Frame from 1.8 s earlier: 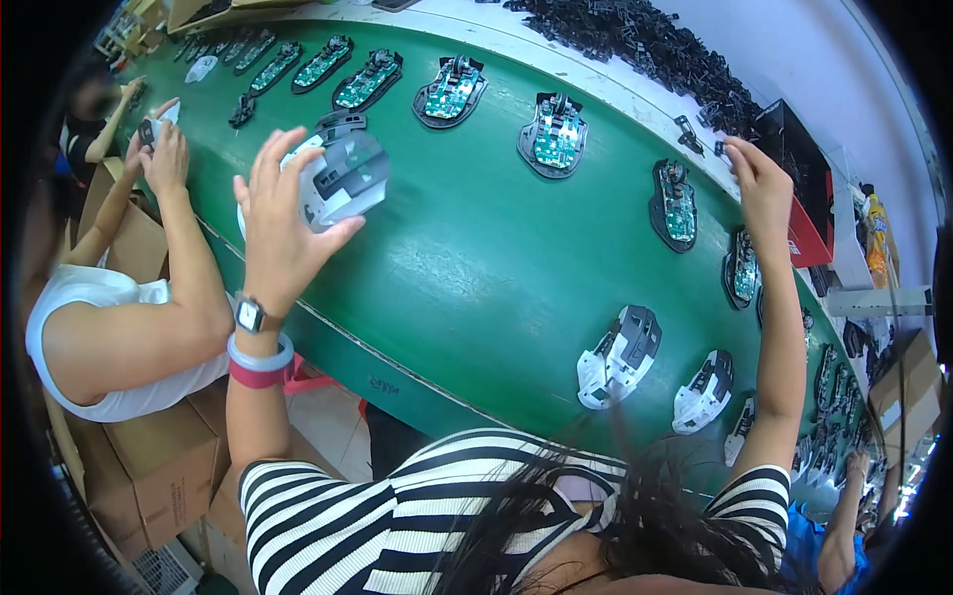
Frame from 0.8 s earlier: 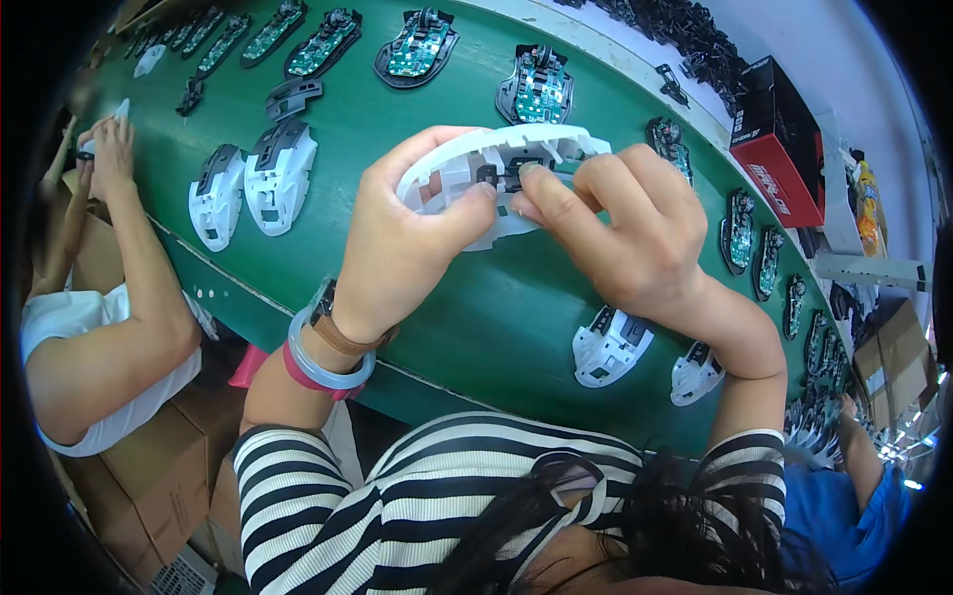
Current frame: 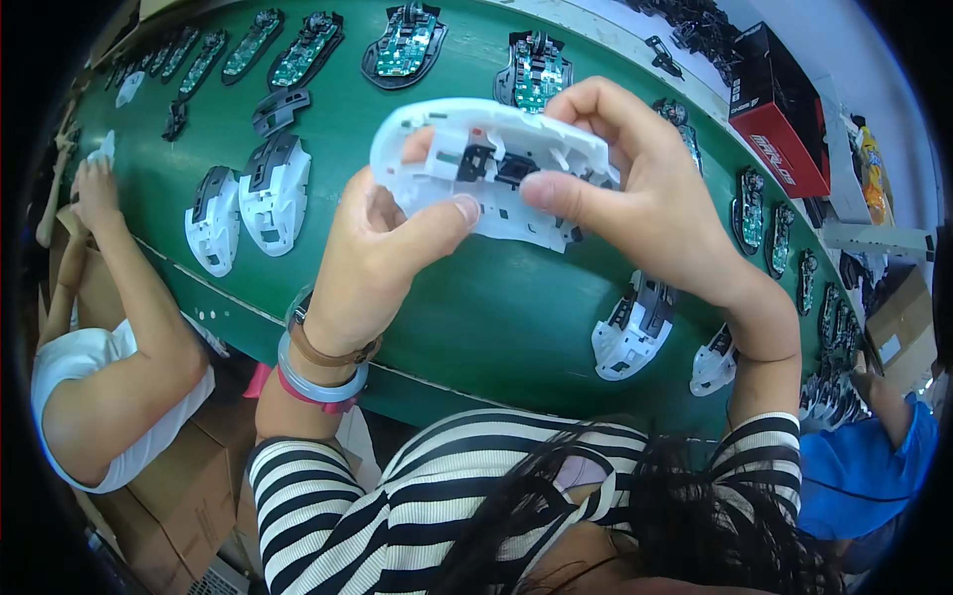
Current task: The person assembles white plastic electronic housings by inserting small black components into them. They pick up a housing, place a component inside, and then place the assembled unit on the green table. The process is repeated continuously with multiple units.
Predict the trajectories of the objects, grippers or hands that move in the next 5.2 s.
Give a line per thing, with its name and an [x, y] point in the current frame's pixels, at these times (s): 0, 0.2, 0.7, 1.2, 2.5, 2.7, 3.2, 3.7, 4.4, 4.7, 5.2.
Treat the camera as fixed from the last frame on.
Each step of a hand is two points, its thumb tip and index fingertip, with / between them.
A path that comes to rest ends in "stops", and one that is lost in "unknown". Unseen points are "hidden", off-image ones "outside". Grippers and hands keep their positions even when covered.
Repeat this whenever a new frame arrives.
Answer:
white mouse housing: [494, 170] [483, 178] [457, 175] [453, 186] [449, 211] [475, 190] [476, 189] [451, 193] [433, 172] [425, 167] [410, 185]
black side-button piece: hidden hidden hidden hidden hidden hidden hidden [735, 72] [472, 131] [412, 172] [403, 194]
left hand: [466, 194]/[476, 156] [463, 188]/[476, 167] [452, 179]/[468, 156] [454, 194]/[467, 167] [424, 220]/[424, 93] [454, 220]/[395, 68] [459, 243]/[432, 127] [443, 235]/[446, 141] [431, 220]/[413, 119] [428, 223]/[405, 115] [397, 221]/[369, 98]
right hand: [522, 207]/[515, 126] [515, 203]/[498, 103] [519, 205]/[483, 167] [513, 223]/[476, 186] [762, 23]/[763, 10] [748, 96]/[749, 96] [749, 93]/[749, 87] [726, 97]/[750, 99] [469, 156]/[477, 126] [429, 194]/[438, 147] [417, 218]/[402, 134]

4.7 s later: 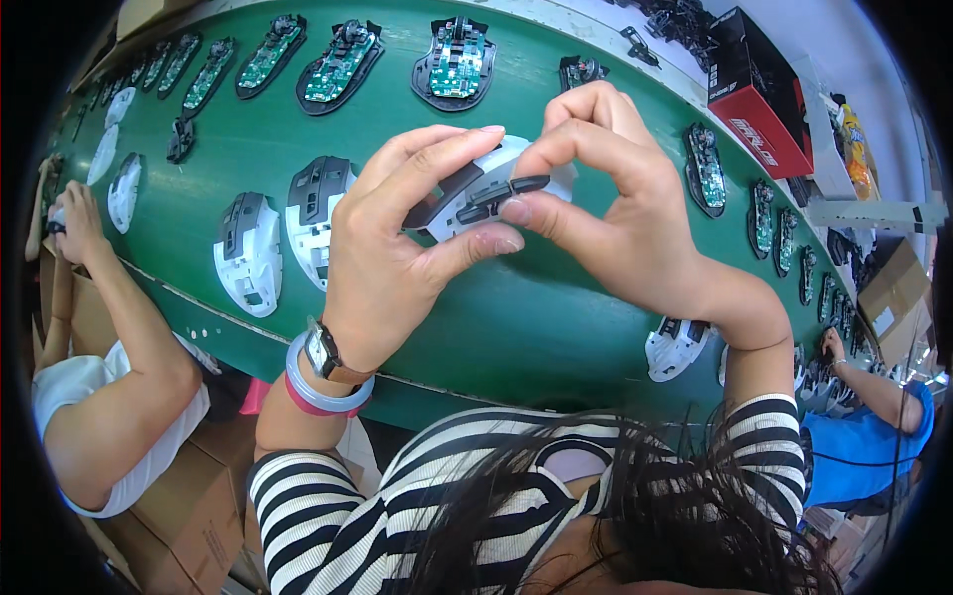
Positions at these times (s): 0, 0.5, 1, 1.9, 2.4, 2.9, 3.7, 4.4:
white mouse housing: [484, 186] [474, 204] [512, 239] [606, 241] stops
white mouse housing: [317, 217] [317, 217] [317, 217] [317, 217] [312, 211] [376, 176] [356, 178] [356, 176]
small black plastic insert: [643, 55] [643, 55] [643, 55] [643, 55] [637, 53] [387, 176] [367, 171] [361, 175]
black side-button piece: [502, 196] [490, 218] [525, 271] hidden hidden hidden hidden hidden
left hand: [515, 247]/[487, 135] [491, 246]/[441, 114] [520, 287]/[485, 106] [294, 256]/[259, 194] [350, 246]/[333, 177] [398, 196]/[400, 106] [373, 197]/[379, 140] [379, 199]/[391, 164]
right hand: [517, 218]/[532, 172] [506, 242]/[480, 155] [538, 292]/[538, 186] [639, 171]/[650, 124] [658, 64]/[654, 50] [451, 214]/[461, 184] [430, 172]/[427, 132] [439, 188]/[407, 132]

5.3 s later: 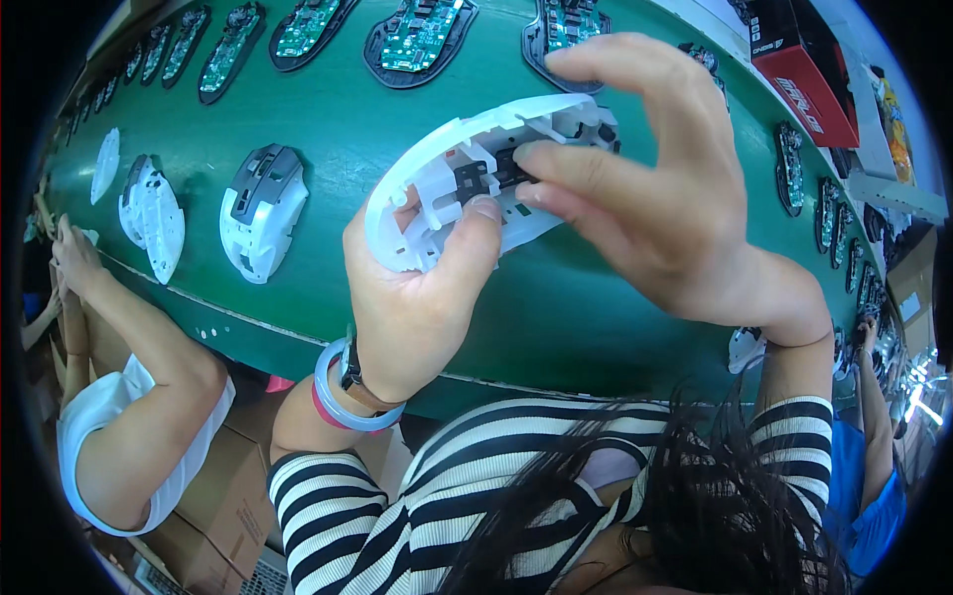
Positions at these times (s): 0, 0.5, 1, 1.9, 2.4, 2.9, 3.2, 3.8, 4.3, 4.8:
white mouse housing: [484, 176] [472, 186] [451, 203] [457, 203] [417, 183] [455, 132] [496, 153] [419, 148] [393, 144] [388, 146]
small black plastic insert: [491, 174] [464, 188] [522, 206] [496, 209] [414, 213] hidden hidden hidden hidden hidden
black side-button piece: hidden hidden hidden hidden hidden hidden hidden [444, 146] [460, 131] [416, 159]
left hand: [491, 205]/[485, 146] [479, 201]/[482, 145] [462, 217]/[463, 161] [472, 214]/[484, 143] [490, 294]/[426, 78] [463, 201]/[387, 65] [479, 231]/[437, 81] [457, 182]/[441, 73] [451, 188]/[416, 73] [445, 213]/[416, 83]
right hand: [564, 203]/[551, 161] [537, 223]/[497, 189] [524, 245]/[501, 197] [545, 223]/[478, 192] [708, 91]/[709, 11] [753, 43]/[745, 34] [791, 53]/[786, 46] [488, 176]/[398, 105] [452, 187]/[452, 132] [406, 158]/[454, 71]

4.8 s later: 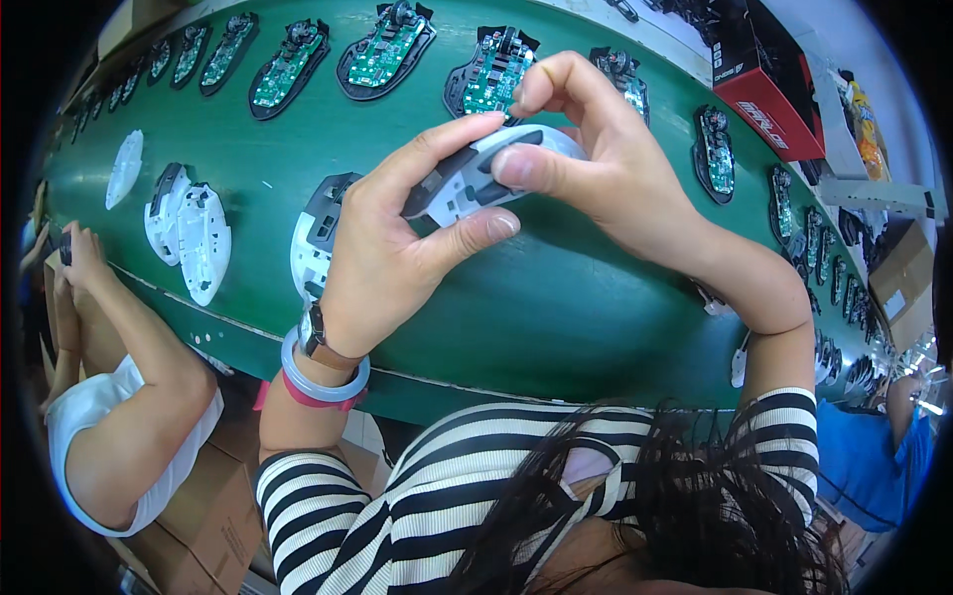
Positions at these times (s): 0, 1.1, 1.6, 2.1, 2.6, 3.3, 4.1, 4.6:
white mouse housing: [484, 173] [566, 282] stops
white mouse housing: [319, 235] [356, 241] [384, 155] [397, 156] [402, 174] [377, 182] [392, 155] [413, 138]
small black plastic insert: [622, 9] [622, 9] [579, 52] [409, 160] [409, 169] [378, 174] [401, 183] hidden
left hand: [520, 229]/[494, 122] [388, 295]/[381, 205] [300, 131]/[384, 85] [406, 194]/[402, 97] [395, 192]/[395, 129] [386, 190]/[396, 148] [418, 299]/[399, 119] [399, 206]/[340, 81]
right hand: [495, 183]/[527, 116] [629, 85]/[633, 34] [601, 65]/[596, 41] [468, 193]/[448, 149] [450, 193]/[442, 99] [451, 199]/[393, 175] [437, 238]/[388, 163] [742, 63]/[747, 63]

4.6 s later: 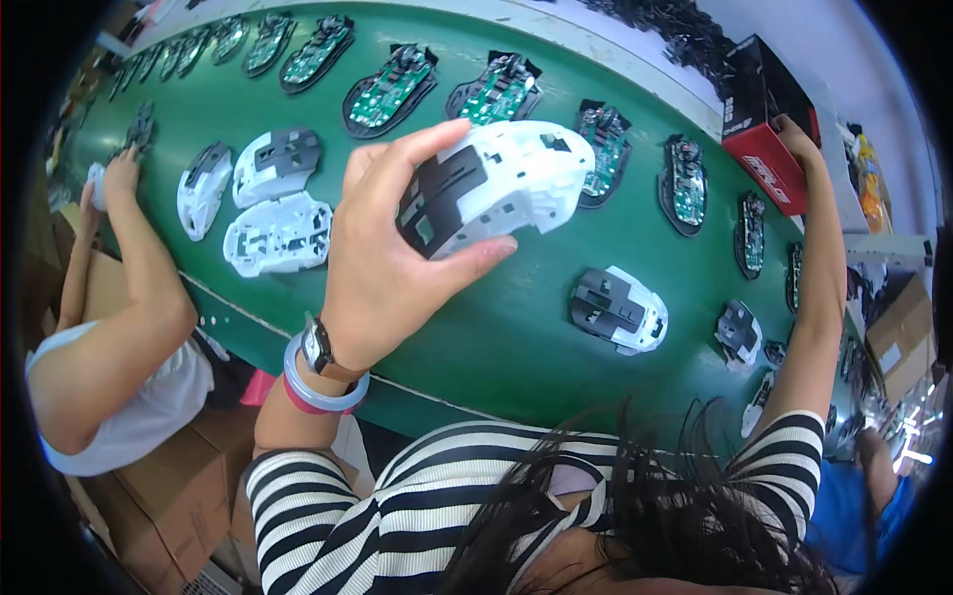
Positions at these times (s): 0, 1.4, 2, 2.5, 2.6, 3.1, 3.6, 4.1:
white mouse housing: [496, 187] [427, 171] [415, 191] [396, 190] [410, 197] [450, 271] stops
white mouse housing: [278, 235] [278, 235] [278, 235] [278, 235] [278, 235] [278, 235] [275, 200] [347, 170]
small black plastic insert: hidden hidden hidden hidden hidden hidden [625, 48] [375, 180]
black side-button piece: hidden [557, 163] [432, 200] [400, 223] [408, 226] hidden hidden hidden
left hand: [480, 245]/[446, 126] [470, 226]/[434, 128] [459, 237]/[433, 139] [410, 238]/[349, 105] [421, 255]/[365, 105] [249, 176]/[249, 166] [291, 247]/[280, 162] [385, 208]/[345, 73]
right hand: [760, 127]/[764, 126] [538, 189]/[530, 159] [475, 188]/[469, 148] [434, 232]/[426, 128] [447, 246]/[441, 128] [635, 40]/[641, 27] [617, 61]/[627, 46] [408, 188]/[409, 165]

